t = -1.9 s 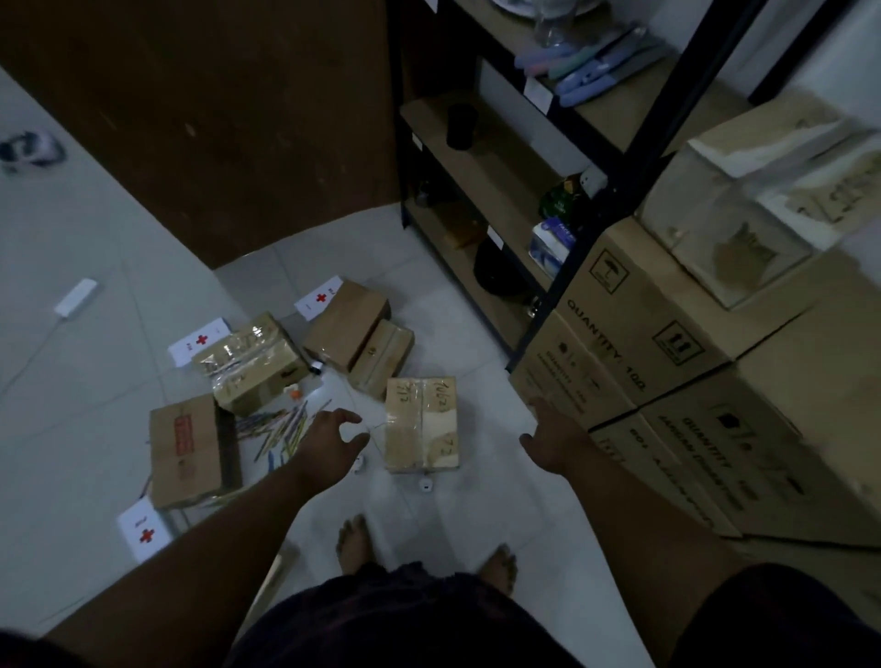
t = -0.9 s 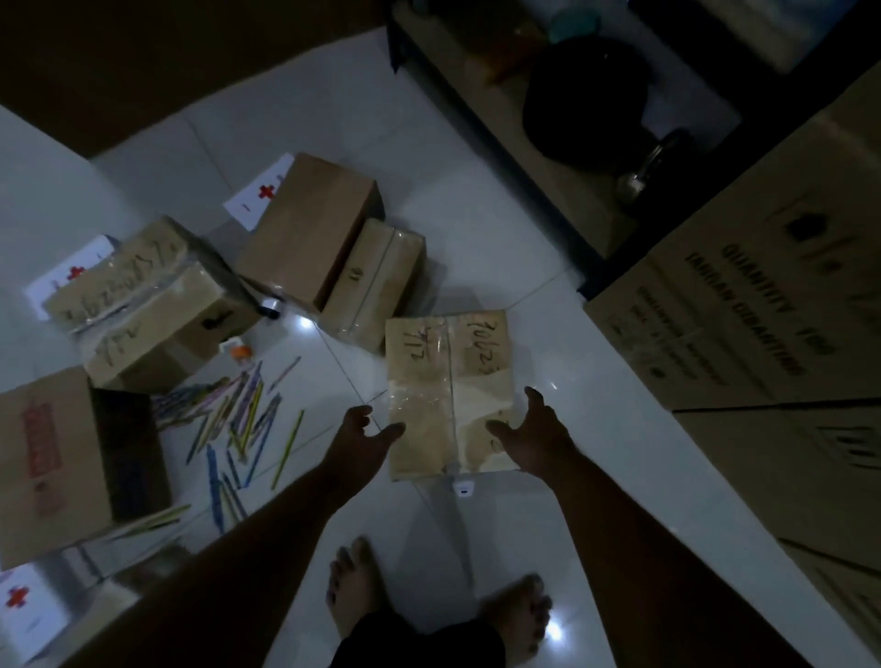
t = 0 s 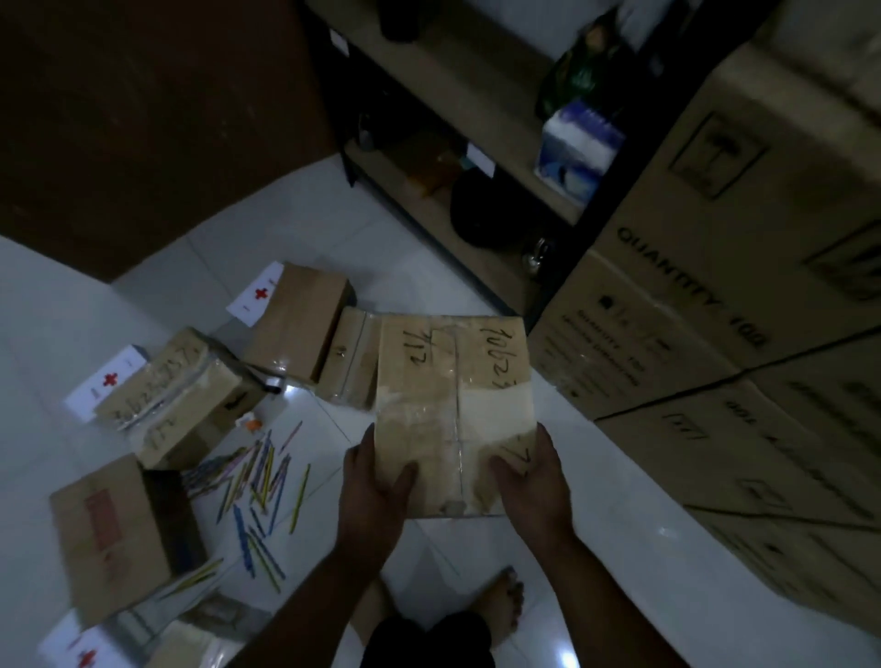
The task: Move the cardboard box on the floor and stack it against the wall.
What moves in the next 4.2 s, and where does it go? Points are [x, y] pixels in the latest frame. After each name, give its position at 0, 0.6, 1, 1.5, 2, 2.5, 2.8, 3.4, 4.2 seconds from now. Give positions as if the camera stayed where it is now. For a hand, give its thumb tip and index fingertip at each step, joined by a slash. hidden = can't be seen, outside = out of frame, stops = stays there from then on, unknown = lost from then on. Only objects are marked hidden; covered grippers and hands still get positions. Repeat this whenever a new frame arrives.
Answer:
taped cardboard box with handwriting and white patch: [454, 413] [790, 311] hidden hidden outside outside outside outside outside
left hand: [416, 462]/[380, 425] [611, 489]/[530, 284] unknown
right hand: [488, 457]/[528, 422] outside unknown

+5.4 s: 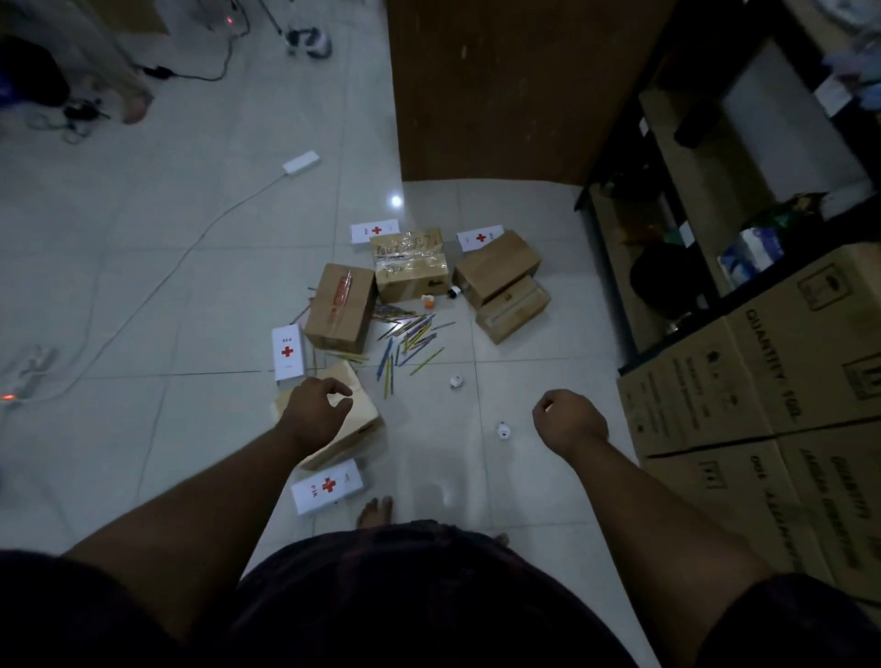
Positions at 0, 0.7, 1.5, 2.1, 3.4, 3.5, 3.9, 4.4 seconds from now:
tan and white cardboard box: [337, 416] [337, 416] [337, 416] [337, 416] [328, 392] [328, 385] [368, 401] [636, 502]
left hand: [350, 401]/[349, 397] [271, 430]/[273, 427] [209, 449]/[208, 421] [195, 371]/[194, 360] [280, 372]/[279, 361] [271, 364]/[275, 351] [299, 353]/[304, 336] [501, 461]/[516, 389]
right hand: [544, 406]/[541, 415] [478, 470]/[481, 475] [381, 475]/[409, 454] [309, 406]/[345, 392] [351, 375]/[379, 372] [350, 368]/[387, 367] [403, 394]/[465, 412] [712, 585]/outside

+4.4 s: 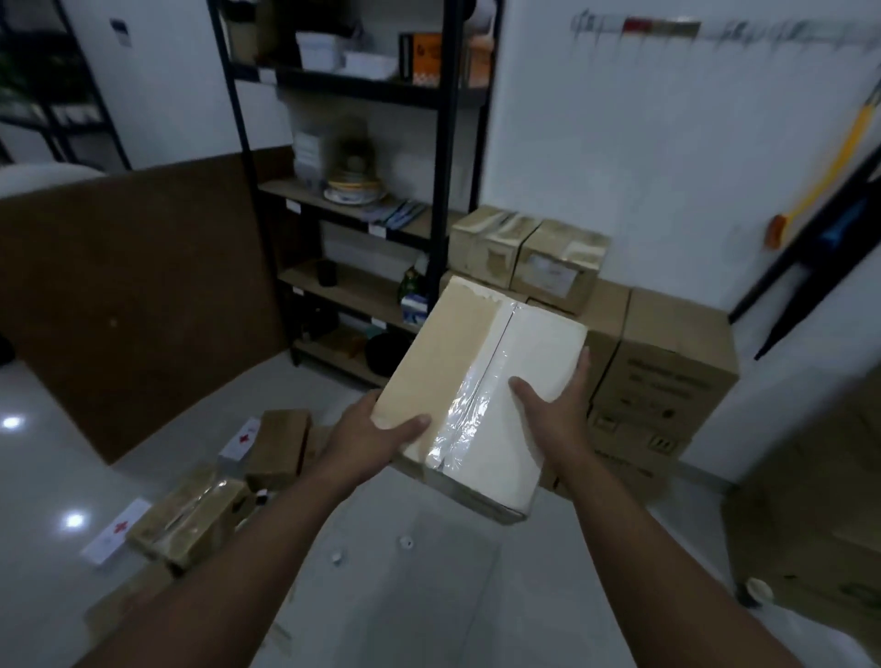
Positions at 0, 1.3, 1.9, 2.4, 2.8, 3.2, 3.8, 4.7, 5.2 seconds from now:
tan and white cardboard box: [482, 395] [519, 208] [509, 205] [504, 195] [502, 193] [504, 189] [493, 203] stops
left hand: [430, 414]/[403, 401] [491, 200]/[480, 198] [492, 177]/[485, 183] [501, 192]/[486, 175] [497, 192]/[482, 176] [498, 193]/[484, 175] [474, 235]/[468, 218] [413, 372]/[410, 373] [424, 475]/[411, 479]
right hand: [515, 378]/[586, 349] [542, 189]/[548, 184] [529, 183]/[534, 185] [522, 176]/[526, 179] [515, 179]/[530, 174] [512, 180]/[522, 178] [511, 221]/[528, 202] [507, 337]/[508, 343] [517, 377]/[517, 375]

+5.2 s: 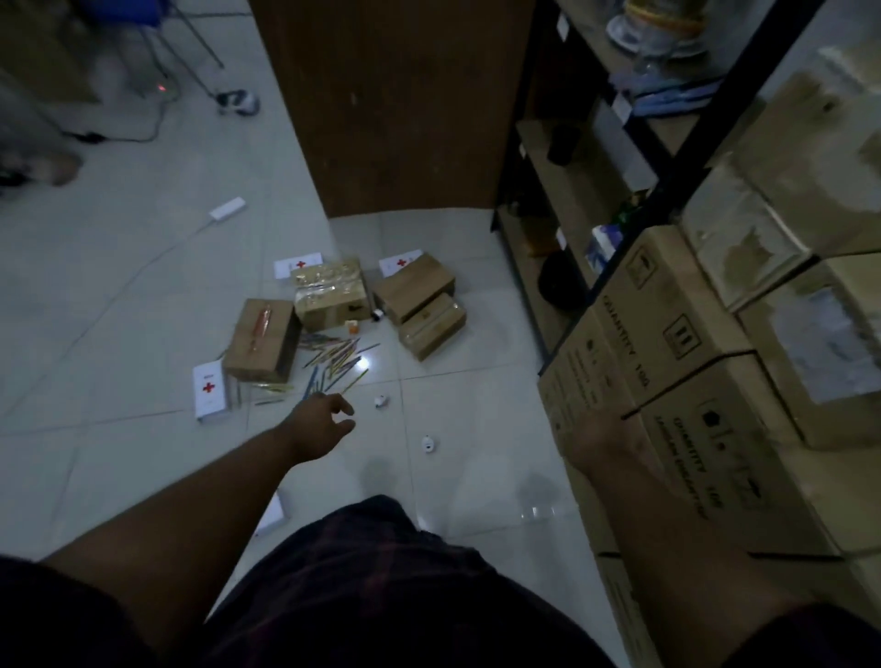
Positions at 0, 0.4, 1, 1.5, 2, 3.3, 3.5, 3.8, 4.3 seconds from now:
left hand: [353, 423]/[348, 414] [272, 448]/[269, 440] [87, 499]/[92, 484] [76, 370]/[80, 360] [59, 272]/[64, 266] [159, 154]/[165, 155] [198, 166]/[202, 168] [250, 191]/[253, 191] [308, 258]/[314, 256]
right hand: [576, 435]/[585, 432] [499, 439]/[506, 439] [303, 476]/[325, 459] [289, 372]/[322, 352] [224, 286]/[261, 271] [249, 217]/[284, 214] [271, 218]/[303, 229] [293, 232]/[317, 246] [318, 278]/[338, 296]

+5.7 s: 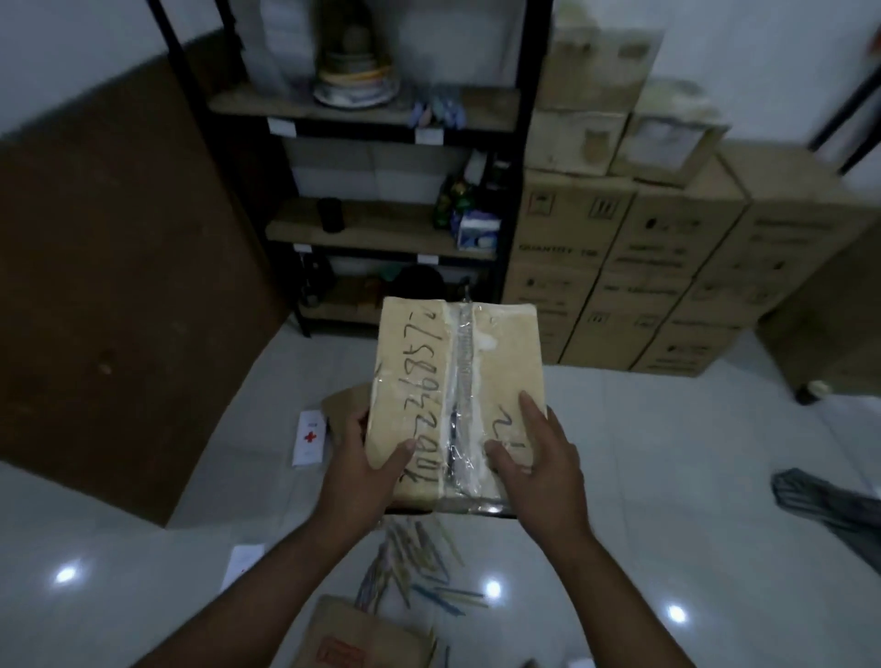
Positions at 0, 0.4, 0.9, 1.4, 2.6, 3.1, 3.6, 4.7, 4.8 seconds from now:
shiny taped cardboard box with long handwritten number: [457, 402] [648, 315] [715, 215] [758, 66] [725, 24] [722, 24] [693, 64] stops
left hand: [410, 445]/[380, 412] [605, 348]/[561, 297] [670, 237]/[655, 190] [731, 122]/[706, 60] [686, 53]/[665, 23] [681, 54]/[663, 25] [658, 122]/[660, 104] [525, 355]/[509, 353] [541, 368]/[528, 365]
right hand: [490, 444]/[525, 392] [706, 352]/[751, 296] [754, 240]/[793, 199] [784, 86]/[818, 58] [751, 24]/[744, 33] [750, 30]/[742, 38] [711, 84]/[713, 61] [617, 275]/[596, 264] [622, 284]/[603, 274]

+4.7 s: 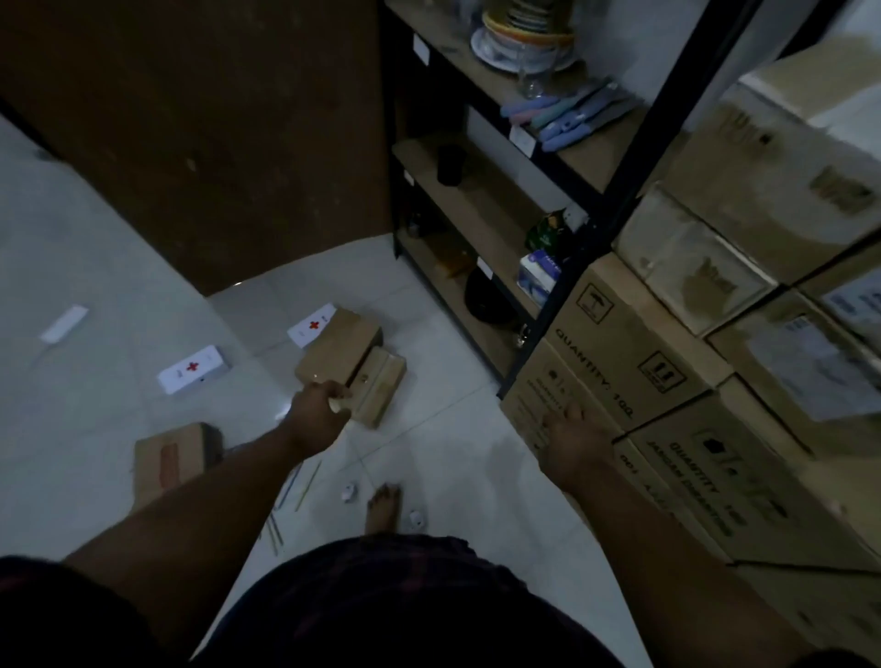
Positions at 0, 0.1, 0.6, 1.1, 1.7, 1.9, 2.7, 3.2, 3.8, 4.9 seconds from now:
plain brown cardboard box: [339, 348] [339, 348] [339, 348] [339, 348] [339, 348] [339, 348] [333, 332] [311, 250] [393, 206] outside
left hand: [347, 415]/[344, 399] [339, 440]/[338, 425] [277, 474]/[275, 463] [213, 391]/[212, 378] [249, 349]/[244, 342] [279, 350]/[273, 343] [313, 341]/[302, 339] [276, 237]/[267, 229] [318, 198]/[310, 162] outside
right hand: [545, 448]/[551, 416] [538, 462]/[545, 432] [471, 456]/[481, 433] [367, 382]/[383, 368] [318, 345]/[338, 335] [329, 351]/[348, 343] [331, 352]/[347, 340] [326, 252]/[351, 249] [395, 229]/[446, 211] outside

